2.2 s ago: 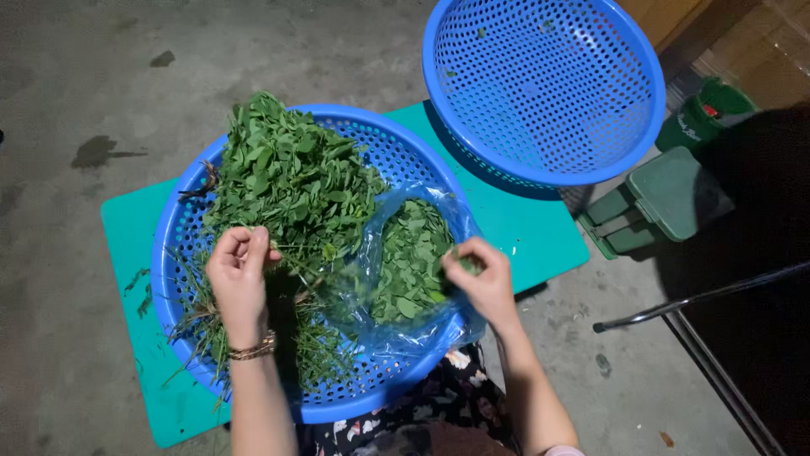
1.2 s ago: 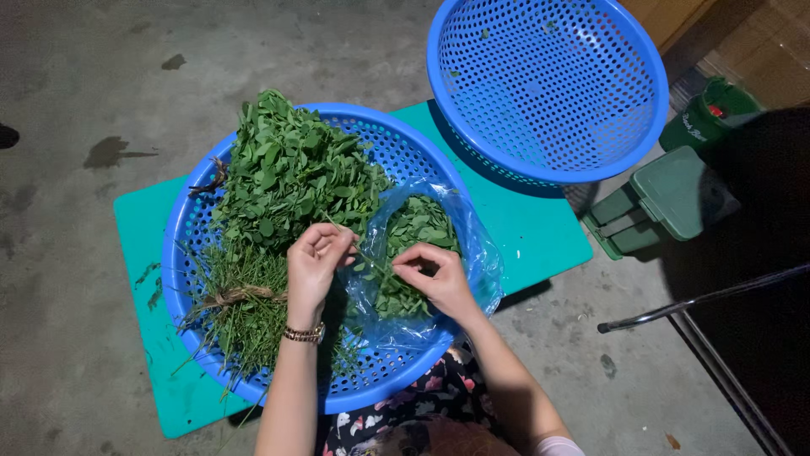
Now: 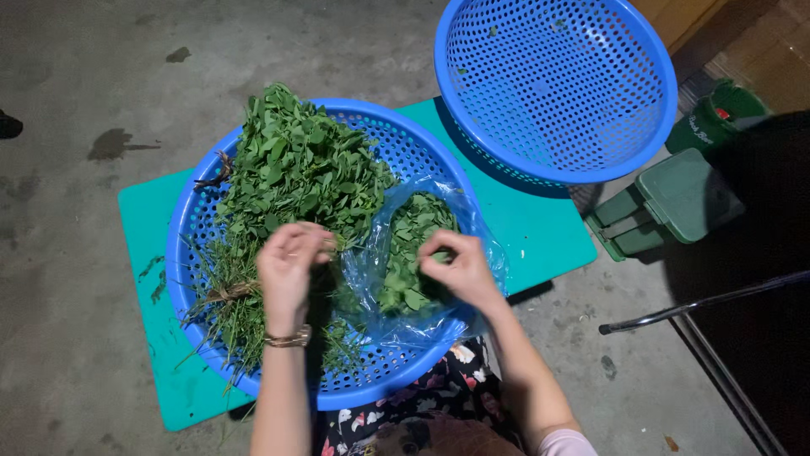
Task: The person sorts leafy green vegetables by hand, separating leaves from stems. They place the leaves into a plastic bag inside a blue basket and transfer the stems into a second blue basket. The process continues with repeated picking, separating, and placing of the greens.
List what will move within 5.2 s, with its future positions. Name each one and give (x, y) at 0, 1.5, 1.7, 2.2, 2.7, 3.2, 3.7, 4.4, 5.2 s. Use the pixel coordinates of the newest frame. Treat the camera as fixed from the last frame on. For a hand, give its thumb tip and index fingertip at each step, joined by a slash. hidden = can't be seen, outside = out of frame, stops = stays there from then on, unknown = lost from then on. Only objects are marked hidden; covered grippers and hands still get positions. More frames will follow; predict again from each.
large bunch of stripped green stems: (249, 310) (249, 310) (249, 310) (249, 310) (249, 310) (263, 315) (264, 338) (288, 353) (186, 336)
left hand: (315, 232)/(317, 229) (274, 290)/(259, 283) (279, 290)/(262, 288) (239, 221)/(222, 198) (220, 276)/(175, 263) (275, 280)/(222, 266) (259, 310)/(229, 317) (283, 343)/(271, 314) (225, 371)/(127, 294)
right hand: (426, 263)/(426, 259) (425, 248)/(425, 240) (425, 251)/(424, 241) (424, 256)/(421, 247) (323, 341)/(318, 289) (291, 341)/(320, 273) (278, 360)/(306, 286) (320, 394)/(340, 292) (255, 415)/(288, 250)

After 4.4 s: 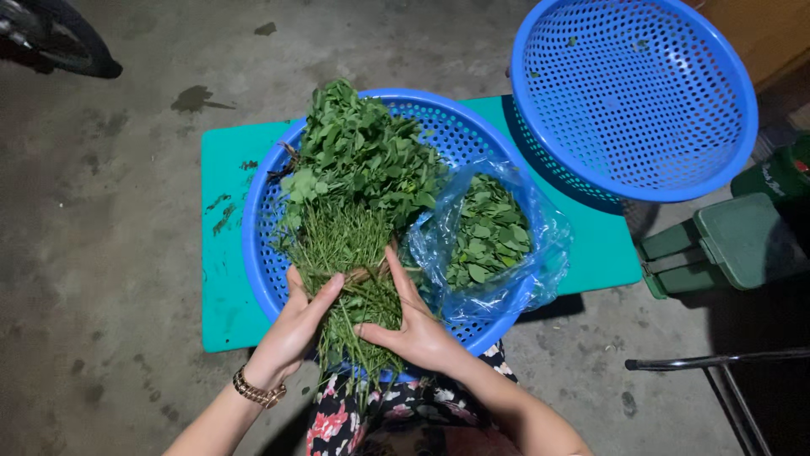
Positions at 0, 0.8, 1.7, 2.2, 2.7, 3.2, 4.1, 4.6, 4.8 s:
large bunch of stripped green stems: (348, 281) (279, 218) outside (652, 47) (611, 78) (579, 96) stops
brown straw tie: (361, 272) (361, 272) (361, 272) (361, 272) (361, 272) (361, 272) (361, 272) (374, 260) (372, 255)
left hand: (335, 280)/(323, 259) (299, 278)/(225, 200) outside (672, 52)/outside (592, 110)/(588, 74) (571, 105)/(569, 66) (326, 245)/(319, 229) (364, 289)/(359, 260) (355, 273)/(355, 262)
right hand: (360, 334)/(393, 247) (321, 319)/(373, 182) (520, 45)/outside (656, 81)/(730, 29) (623, 100)/(668, 84) (618, 122)/(672, 96) (541, 144)/(544, 122) (395, 331)/(402, 272) (387, 330)/(394, 290)

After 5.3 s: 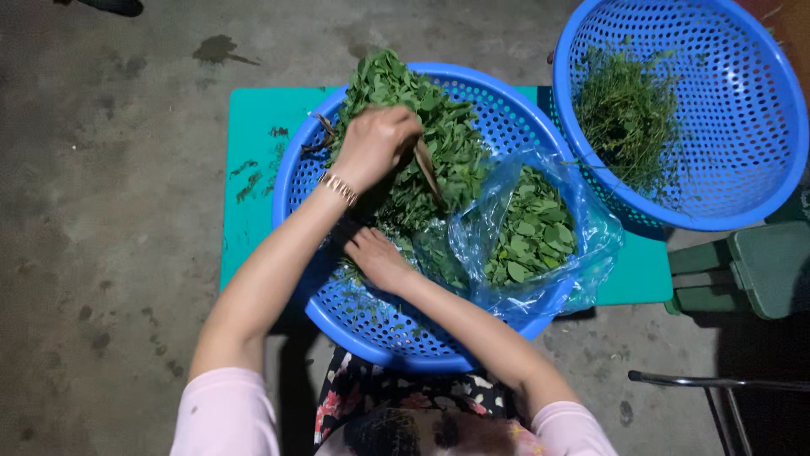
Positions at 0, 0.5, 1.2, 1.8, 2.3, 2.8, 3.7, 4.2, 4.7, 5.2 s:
brown straw tie: (421, 155) (418, 136) (411, 122) stops
small handful of leftover stems: (361, 279) (365, 282) (401, 278) (412, 309) (396, 297) (392, 295) (402, 303) (404, 300) (401, 296) (406, 269)
left hand: (401, 145)/(414, 132) (401, 131)/(407, 107) (330, 227)/(329, 220) (369, 307)/(392, 246) (367, 290)/(358, 270) (365, 285)/(359, 274) (366, 288)/(353, 274) (359, 255)/(359, 253) (373, 272)/(362, 273) (385, 273)/(382, 277)
right hand: (361, 260)/(345, 242) (374, 286)/(357, 273) (418, 292)/(414, 278) (445, 342)/(429, 286) (427, 320)/(428, 268) (427, 314)/(416, 286) (424, 337)/(424, 300) (441, 314)/(428, 291) (431, 320)/(430, 293) (411, 287)/(415, 285)

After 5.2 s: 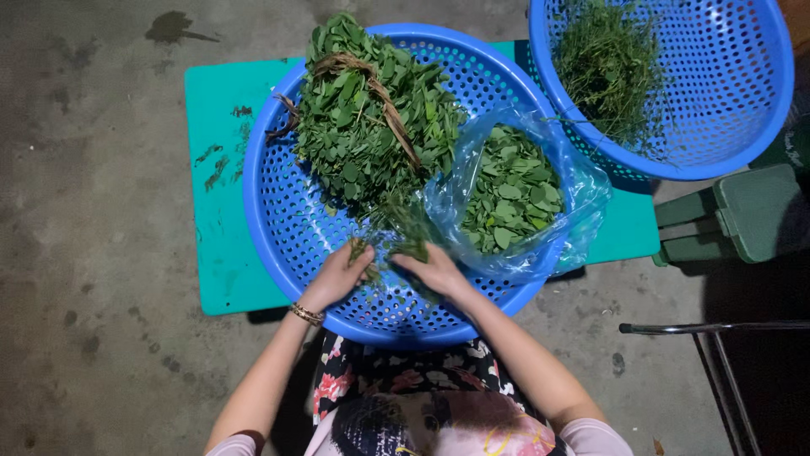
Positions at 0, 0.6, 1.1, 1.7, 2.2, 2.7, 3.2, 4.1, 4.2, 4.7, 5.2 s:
small handful of leftover stems: (395, 247) (377, 245) (553, 144) (661, 69) (672, 60) (682, 72) hidden hidden hidden hidden hidden
left hand: (372, 254)/(370, 258) (331, 260)/(366, 247) (358, 241)/(380, 236) (405, 247)/(413, 234) (402, 247)/(408, 234) (409, 241)/(415, 229) (368, 242)/(365, 225) (364, 273)/(360, 267) (363, 276)/(360, 269) (375, 247)/(375, 238) (377, 236)/(385, 232)
right hand: (401, 266)/(405, 263) (370, 267)/(375, 243) (527, 154)/(531, 138) (648, 78)/(691, 64) (642, 99)/(662, 62) (621, 118)/(656, 77) (641, 131)/(645, 115) (398, 276)/(385, 262) (396, 277)/(387, 268) (415, 275)/(419, 274) (478, 300)/(478, 299)

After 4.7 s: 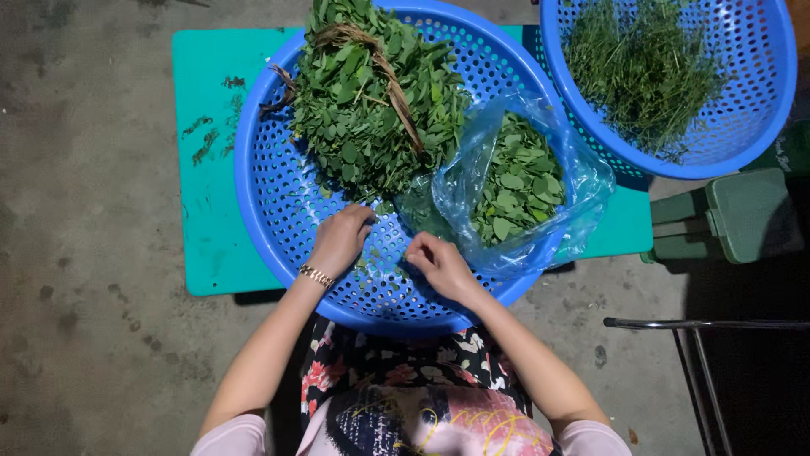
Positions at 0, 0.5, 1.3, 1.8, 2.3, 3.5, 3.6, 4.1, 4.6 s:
blue plastic bag of leaves: (519, 185) (519, 185) (517, 185) (494, 181) (492, 179) (510, 188) (510, 182) stops
left hand: (370, 229)/(371, 219) (373, 217)/(381, 213) (482, 204)/(492, 188) (405, 203)/(422, 146) (427, 191)/(426, 138) (335, 176)/(331, 158) (297, 151)/(292, 139) (294, 126)/(282, 99) (311, 138)/(307, 133)
right hand: (411, 258)/(414, 257) (475, 286)/(474, 284) (551, 189)/(549, 172) (522, 212)/(524, 186) (517, 207)/(512, 187) (460, 284)/(452, 260) (464, 277)/(461, 254) (480, 255)/(481, 235) (472, 244)/(469, 233)

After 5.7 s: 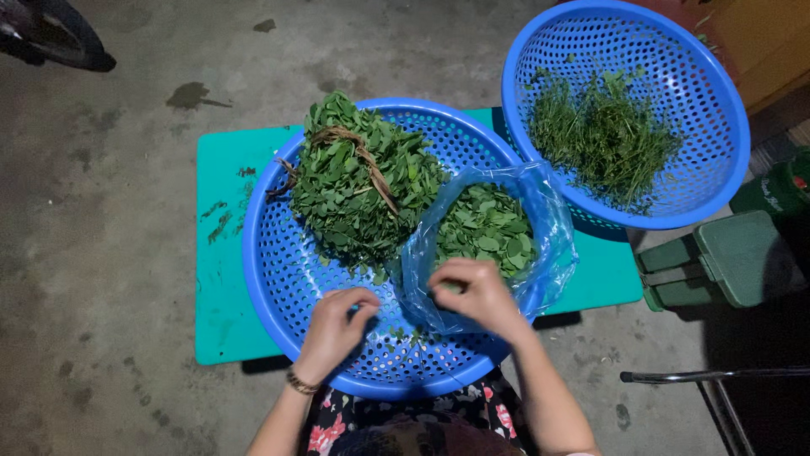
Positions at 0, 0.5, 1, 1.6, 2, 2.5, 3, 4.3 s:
small leafy sprig: hidden hidden (370, 235) (428, 264) (425, 270) (405, 310) hidden hidden
left hand: (376, 306)/(375, 303) (322, 244)/(321, 235) (361, 250)/(359, 238) (408, 269)/(413, 258) (417, 275)/(416, 274) (395, 302)/(392, 299) (348, 275)/(347, 265) (375, 285)/(374, 281)
right hand: (438, 289)/(435, 283) (468, 259)/(466, 249) (466, 263)/(465, 254) (448, 256)/(446, 250) (434, 276)/(430, 260) (460, 285)/(455, 280) (476, 261)/(471, 248) (406, 277)/(404, 262)

